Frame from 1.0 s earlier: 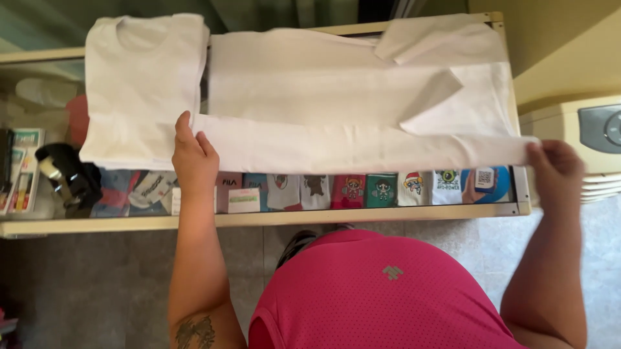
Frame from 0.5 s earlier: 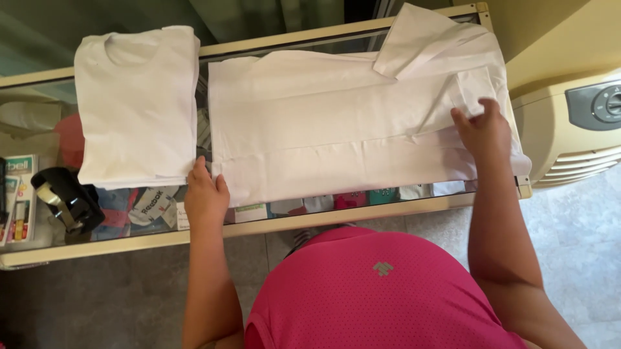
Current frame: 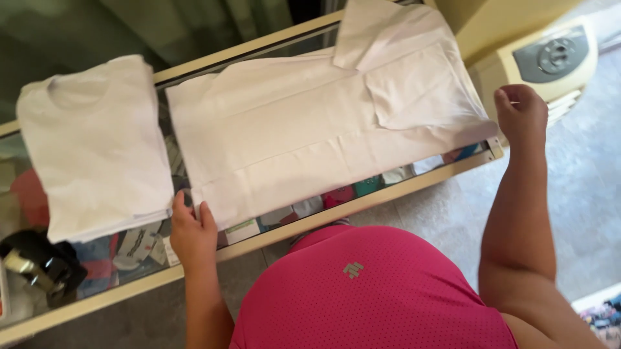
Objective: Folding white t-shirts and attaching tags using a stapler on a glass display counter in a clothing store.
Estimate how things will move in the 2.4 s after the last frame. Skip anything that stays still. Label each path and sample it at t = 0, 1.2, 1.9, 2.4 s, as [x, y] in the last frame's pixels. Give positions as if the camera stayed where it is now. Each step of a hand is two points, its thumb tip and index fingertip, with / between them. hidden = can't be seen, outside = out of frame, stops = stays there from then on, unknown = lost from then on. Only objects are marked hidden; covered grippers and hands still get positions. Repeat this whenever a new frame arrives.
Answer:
right hand: [500, 92]/[498, 93] [425, 93]/[422, 87] [386, 81]/[387, 79] [435, 56]/[439, 49]

